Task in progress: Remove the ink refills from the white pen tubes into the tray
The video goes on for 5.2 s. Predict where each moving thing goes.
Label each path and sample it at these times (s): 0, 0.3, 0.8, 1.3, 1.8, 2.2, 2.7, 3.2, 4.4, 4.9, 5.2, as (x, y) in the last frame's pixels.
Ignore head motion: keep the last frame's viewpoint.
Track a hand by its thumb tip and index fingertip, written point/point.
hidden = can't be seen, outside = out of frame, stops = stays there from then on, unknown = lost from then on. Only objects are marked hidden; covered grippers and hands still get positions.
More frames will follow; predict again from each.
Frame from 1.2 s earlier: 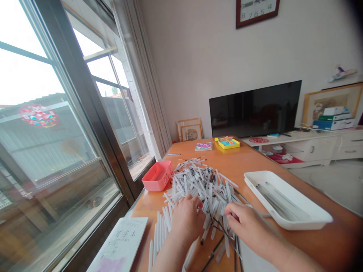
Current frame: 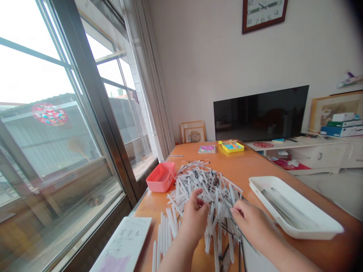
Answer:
white pen tube: hidden (203, 200) (211, 199) (218, 199) (224, 203) (232, 217) (230, 221) (213, 203) (195, 192) (199, 196) (199, 195)
black ink refill: (231, 207) (240, 201) (253, 193) (259, 191) (255, 191) (248, 196) hidden hidden hidden hidden hidden
left hand: (208, 204)/(204, 192) (209, 201)/(201, 190) (204, 198)/(195, 197) (208, 200)/(200, 200) (217, 204)/(209, 204) (236, 223)/(237, 222) (235, 227)/(233, 223) (214, 201)/(218, 211) (196, 187)/(203, 208) stops
right hand: (233, 209)/(239, 219) (235, 205)/(234, 192) (254, 193)/(249, 193) (257, 192)/(251, 190) (258, 191)/(251, 191) (248, 196)/(240, 196) (248, 198)/(240, 187) (237, 197)/(230, 192) (201, 182)/(201, 186) (219, 203)/(210, 202) (229, 208)/(217, 203)

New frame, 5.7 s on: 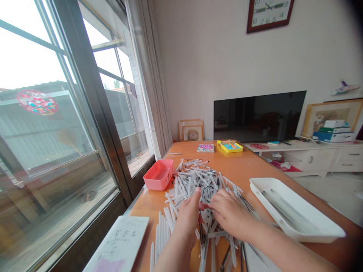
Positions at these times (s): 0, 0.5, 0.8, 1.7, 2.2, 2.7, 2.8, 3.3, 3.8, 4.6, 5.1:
white pen tube: (199, 194) (194, 193) (196, 193) (195, 193) (194, 192) (196, 192) (195, 193) (212, 202) (223, 211) stops
small pen tip: hidden hidden hidden hidden hidden hidden hidden (232, 197) (235, 201) (233, 206) (233, 207)
left hand: (199, 188)/(204, 209) (196, 186)/(200, 207) (197, 186)/(201, 207) (198, 186)/(201, 206) (194, 185)/(201, 206) (198, 186)/(202, 206) (199, 186)/(201, 206) (211, 192)/(221, 216) (227, 203)/(235, 226) (231, 205)/(237, 227) (231, 206)/(238, 229)
right hand: (217, 211)/(211, 213) (232, 206)/(223, 204) (221, 203)/(216, 205) (215, 207)/(214, 208) (218, 208)/(216, 207) (215, 206)/(212, 209) (212, 204)/(211, 207) (236, 195)/(232, 196) (241, 201)/(234, 199) (238, 204)/(231, 203) (237, 205)/(231, 205)

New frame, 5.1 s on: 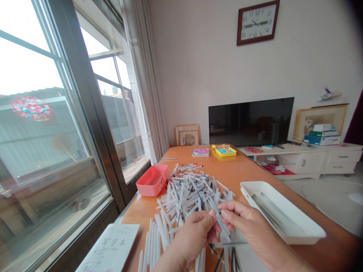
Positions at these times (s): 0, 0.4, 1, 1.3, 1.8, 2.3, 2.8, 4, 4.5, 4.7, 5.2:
white pen tube: (212, 217) (213, 218) (217, 222) (219, 224) (219, 225) (220, 226) (220, 225) (219, 226) (219, 224) (219, 225) (221, 223)
left hand: (217, 210)/(223, 233) (216, 210)/(221, 232) (221, 216)/(223, 234) (223, 219)/(225, 235) (224, 222)/(223, 236) (225, 224)/(223, 238) (224, 224)/(219, 236) (221, 224)/(220, 238) (221, 222)/(221, 238) (220, 223)/(221, 241) (224, 224)/(223, 234)
right hand: (223, 209)/(218, 210) (222, 211)/(222, 221) (227, 208)/(232, 226) (226, 213)/(237, 228) (225, 213)/(236, 228) (226, 215)/(236, 229) (226, 215)/(237, 230) (225, 217)/(235, 231) (227, 214)/(237, 231) (226, 216)/(236, 232) (226, 212)/(236, 227)

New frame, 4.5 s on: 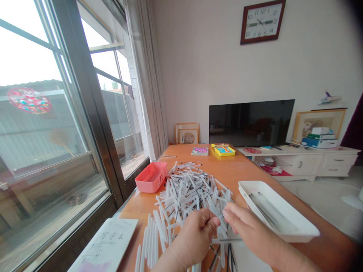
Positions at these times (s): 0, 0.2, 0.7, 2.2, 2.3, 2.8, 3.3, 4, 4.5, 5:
white pen tube: (217, 221) (216, 222) (219, 220) (183, 200) (182, 200) (179, 200) (179, 200) (181, 198) (190, 203) (194, 202)
left hand: (218, 219)/(218, 234) (218, 220)/(218, 237) (221, 221)/(220, 230) (185, 191)/(183, 195) (184, 190)/(182, 195) (180, 190)/(179, 194) (180, 189)/(179, 193) (177, 187)/(176, 195) (182, 189)/(181, 196) (188, 191)/(185, 197)
right hand: (225, 211)/(234, 228) (224, 213)/(233, 228) (224, 210)/(233, 224) (217, 216)/(213, 218) (214, 216)/(211, 218) (205, 211)/(202, 213) (206, 212)/(203, 212) (209, 213)/(208, 212) stops

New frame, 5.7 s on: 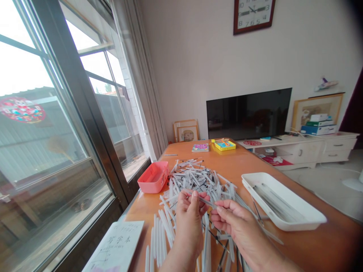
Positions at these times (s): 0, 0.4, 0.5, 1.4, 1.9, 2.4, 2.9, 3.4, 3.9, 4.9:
white pen tube: (202, 199) (206, 200) (207, 202) (268, 194) hidden hidden hidden hidden hidden hidden
white pen tube: hidden hidden hidden hidden hidden hidden hidden (193, 189) (184, 189) (199, 195)
left hand: (198, 192)/(196, 197) (199, 192)/(197, 196) (199, 192)/(198, 197) (195, 190)/(193, 193) (187, 189)/(186, 192) (183, 189)/(182, 192) (194, 203)/(198, 191) (192, 196)/(193, 195) (189, 193)/(188, 195) (203, 200)/(200, 201)
right hand: (217, 205)/(215, 207) (220, 203)/(217, 205) (219, 205)/(217, 207) (282, 195)/(280, 195) (262, 187)/(264, 194) (203, 207)/(209, 213) (207, 201)/(210, 206) (214, 188)/(211, 190) (209, 199)/(204, 203) (217, 169)/(210, 168)

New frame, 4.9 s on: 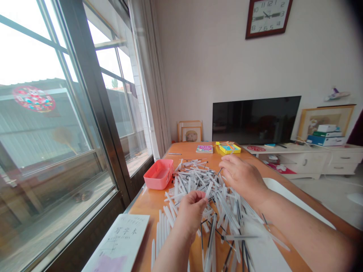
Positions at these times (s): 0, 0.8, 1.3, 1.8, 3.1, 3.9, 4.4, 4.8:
white pen tube: (208, 193) (209, 194) (214, 196) (219, 198) (212, 197) (215, 193) (208, 189) (201, 182)
black ink refill: (221, 170) (224, 168) (232, 166) (232, 180) hidden hidden hidden hidden
left hand: (212, 198)/(208, 199) (212, 201)/(208, 202) (217, 203)/(214, 203) (220, 205)/(218, 206) (212, 201)/(217, 197) (212, 196)/(218, 196) (212, 190)/(212, 194) (202, 183)/(203, 188)
right hand: (227, 169)/(220, 168) (226, 177)/(217, 173) (230, 171)/(233, 149) (233, 178)/(233, 168) (225, 194)/(221, 195) (224, 193)/(219, 189) (228, 189)/(222, 185) (217, 180)/(215, 183)

